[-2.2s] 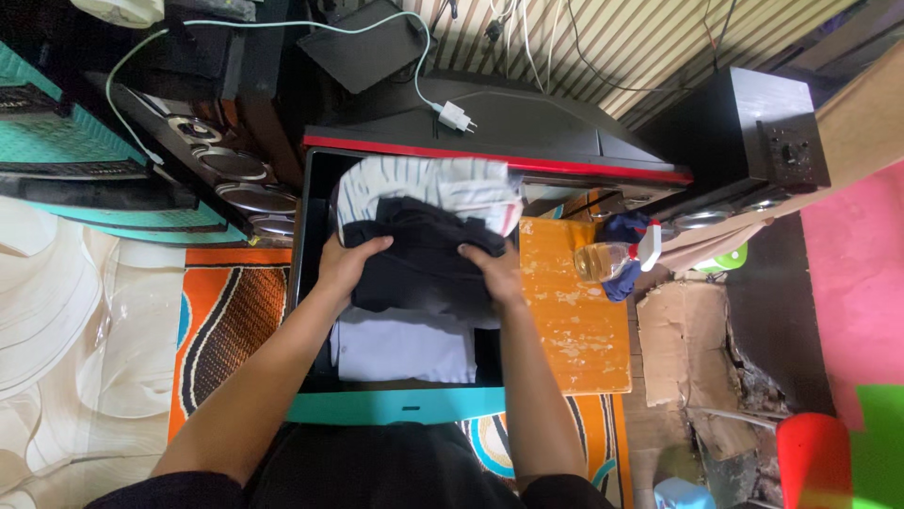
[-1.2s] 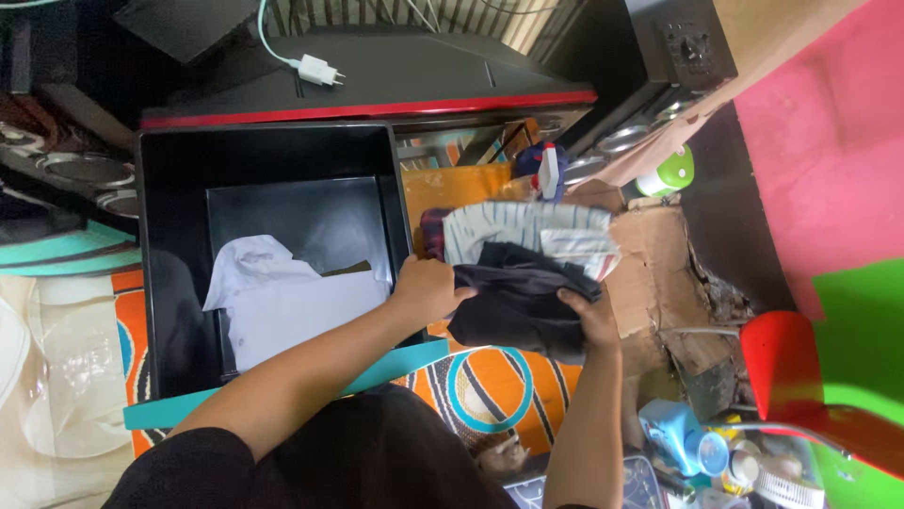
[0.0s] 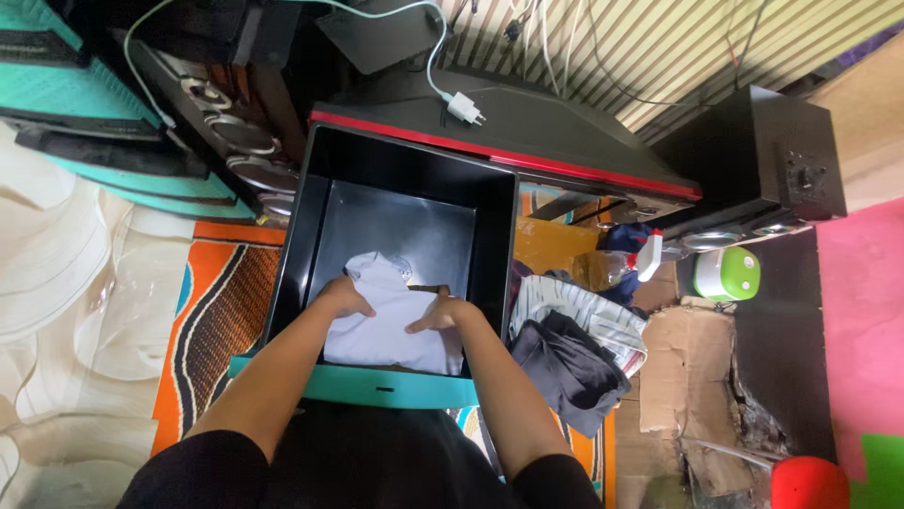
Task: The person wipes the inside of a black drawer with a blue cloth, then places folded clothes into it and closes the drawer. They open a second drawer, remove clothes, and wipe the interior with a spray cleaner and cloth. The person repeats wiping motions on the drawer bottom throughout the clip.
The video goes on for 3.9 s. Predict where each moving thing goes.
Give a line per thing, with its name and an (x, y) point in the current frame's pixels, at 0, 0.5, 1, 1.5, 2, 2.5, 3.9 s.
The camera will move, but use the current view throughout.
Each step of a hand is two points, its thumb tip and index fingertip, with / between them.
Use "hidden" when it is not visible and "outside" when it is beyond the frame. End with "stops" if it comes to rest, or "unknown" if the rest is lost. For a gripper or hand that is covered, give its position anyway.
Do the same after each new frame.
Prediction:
folded white clothes bundle: (391, 321) (400, 297) (558, 114) (609, 65) (575, 108) stops
left hand: (371, 317)/(354, 286) (377, 290)/(382, 268) (525, 104)/(525, 61) (576, 72)/outside (367, 182)/(318, 137) (299, 209)/(282, 210) (303, 225)/(289, 214)
right hand: (406, 335)/(450, 289) (426, 297)/(435, 278) (600, 124)/(602, 98) (641, 95)/(658, 69) (596, 129)/(660, 100) (493, 271)/(527, 234) (502, 286)/(509, 264)

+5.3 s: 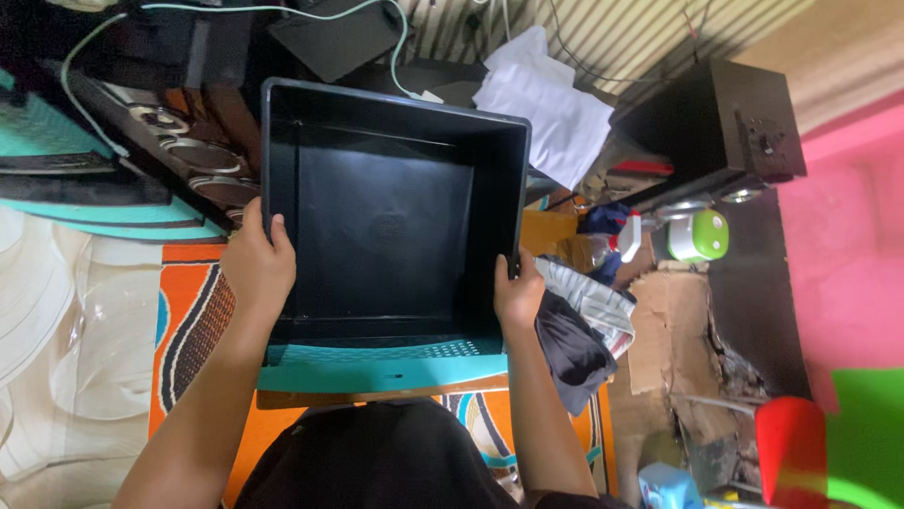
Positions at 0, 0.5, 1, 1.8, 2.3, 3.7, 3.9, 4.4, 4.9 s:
black drawer with teal front: (390, 236) (390, 241) (403, 240) (395, 230) (389, 235) (390, 235) (393, 235) (399, 237) (405, 248)
spray bottle with white trigger: (597, 247) (597, 247) (610, 245) (456, 341) (421, 383) (445, 396) (433, 389) (488, 351) (481, 349)
left hand: (279, 218)/(262, 198) (278, 216)/(255, 196) (278, 220)/(256, 197) (287, 215)/(260, 171) (284, 221)/(265, 178) (284, 277)/(271, 235) (282, 278)/(269, 236) (279, 282)/(264, 241) (280, 294)/(267, 253)
right hand: (501, 256)/(513, 245) (554, 260)/(577, 255) (605, 239)/(613, 237) (442, 291)/(451, 265) (402, 327)/(411, 318) (428, 340)/(438, 327) (409, 339)/(419, 326) (474, 297)/(485, 274) (450, 303)/(453, 285)

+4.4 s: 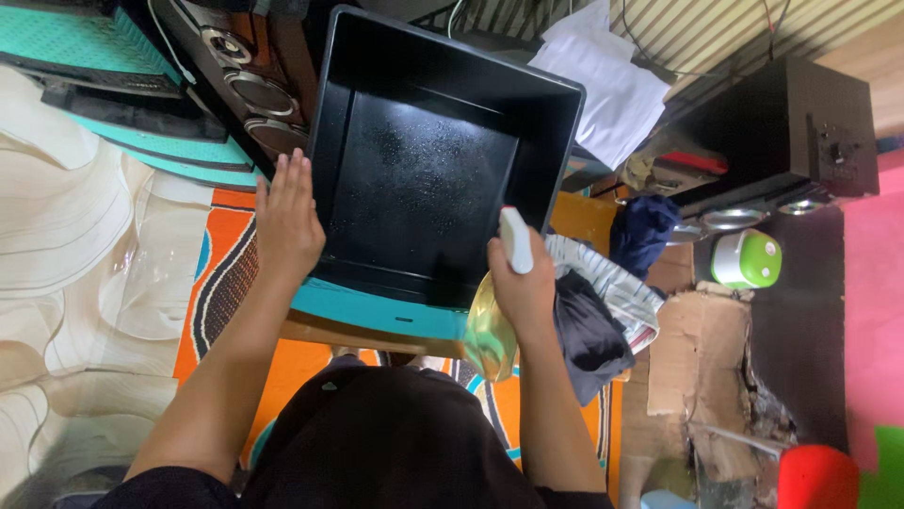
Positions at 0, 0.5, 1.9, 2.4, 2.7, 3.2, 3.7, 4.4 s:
black drawer with teal front: (431, 177) (433, 188) (425, 178) (423, 172) (424, 171) (422, 172) (424, 178) (409, 182)
spray bottle with white trigger: (499, 301) (496, 295) (483, 306) (459, 350) (418, 345) (437, 272) (639, 238) (608, 218)
left hand: (310, 202)/(303, 158) (308, 212)/(303, 168) (311, 165)/(313, 101) (308, 166)/(309, 103) (309, 168)/(310, 105) (309, 164)/(313, 102) (310, 160)/(310, 103) (309, 164)/(302, 111)
right hand: (495, 244)/(510, 225) (469, 240)/(476, 226) (497, 245)/(515, 230) (452, 289)/(466, 277) (399, 297)/(411, 282) (442, 216)/(455, 205) (649, 202)/(684, 196) (600, 220)/(623, 206)

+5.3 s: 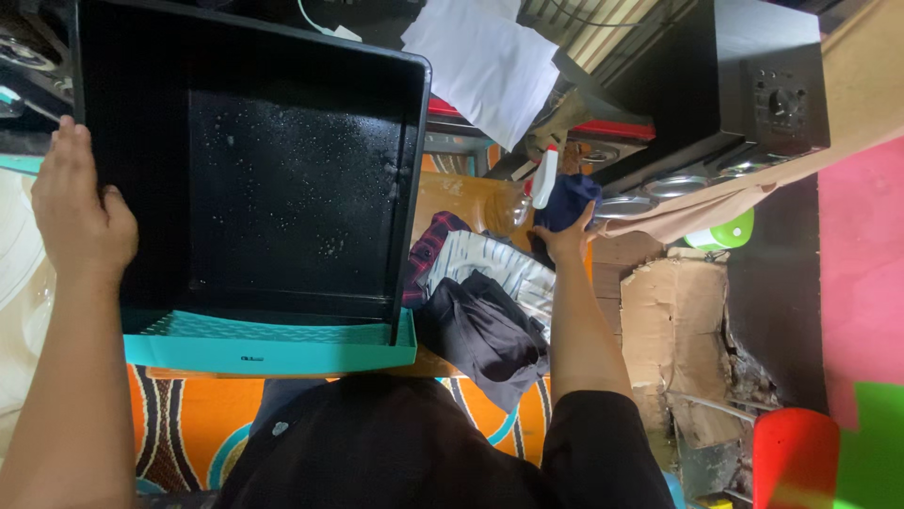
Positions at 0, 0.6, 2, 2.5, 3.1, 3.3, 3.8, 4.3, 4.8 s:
black drawer with teal front: (261, 191) (267, 200) (230, 182) (235, 189) (236, 190) (233, 187) (240, 177) (245, 175) (243, 169)
dark blue cloth: (568, 202) (630, 188) (301, 175) (348, 138) (339, 176) (341, 154) (337, 139) (347, 184) (359, 150)
left hand: (108, 195)/(78, 135) (96, 202)/(57, 135) (90, 187)/(67, 109) (79, 187)/(58, 113) (72, 174)/(41, 98) (103, 93)/outside (84, 80)/outside (92, 76)/outside (87, 77)/outside
right hand: (540, 231)/(598, 200) (628, 211)/(667, 193) (256, 210)/(272, 161) (306, 149)/(329, 99) (310, 201)/(318, 141) (306, 172)/(319, 111) (296, 156)/(311, 97) (315, 201)/(333, 144) (330, 143)/(363, 90)

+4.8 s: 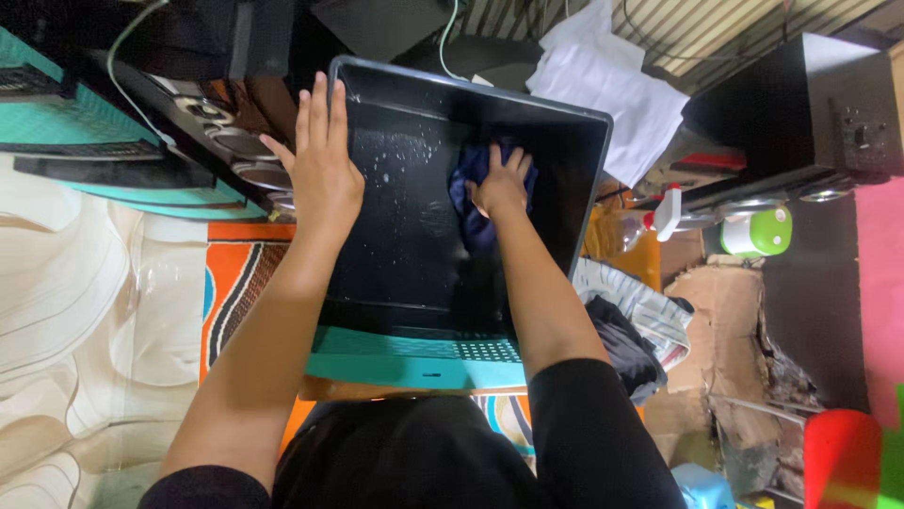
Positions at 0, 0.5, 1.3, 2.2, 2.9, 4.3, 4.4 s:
dark blue cloth: (490, 191) (481, 242) (469, 281) (444, 249) (440, 211) (475, 204) (462, 206)
right hand: (467, 186)/(498, 140) (447, 273)/(474, 207) (481, 327)/(438, 258) (417, 284)/(418, 216) (419, 238)/(422, 175) (424, 207)/(473, 152) (414, 213)/(458, 154)

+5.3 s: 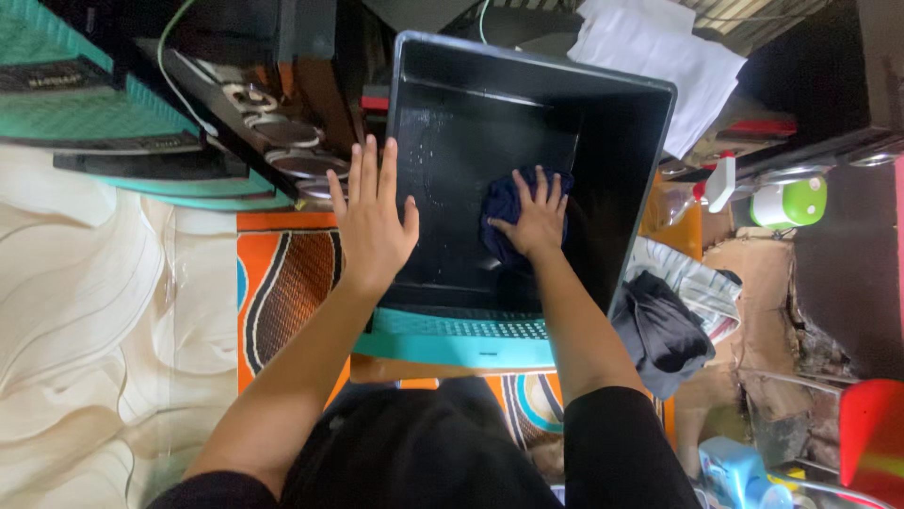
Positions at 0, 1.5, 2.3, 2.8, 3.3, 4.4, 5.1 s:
black drawer with teal front: (511, 205) (518, 231) (521, 231) (519, 213) (516, 222) stops
dark blue cloth: (524, 215) (519, 190) (506, 224) (479, 159) (444, 197) (506, 241) (460, 206)
left hand: (408, 202)/(388, 143) (415, 217)/(395, 159) (415, 218)/(402, 158) (391, 209)/(389, 154) stops
right hand: (487, 228)/(514, 171) (486, 182)/(527, 140) (484, 231)/(506, 173) (441, 160)/(473, 102) (411, 221)/(409, 161) (487, 266)/(484, 209) (423, 233)/(439, 166)

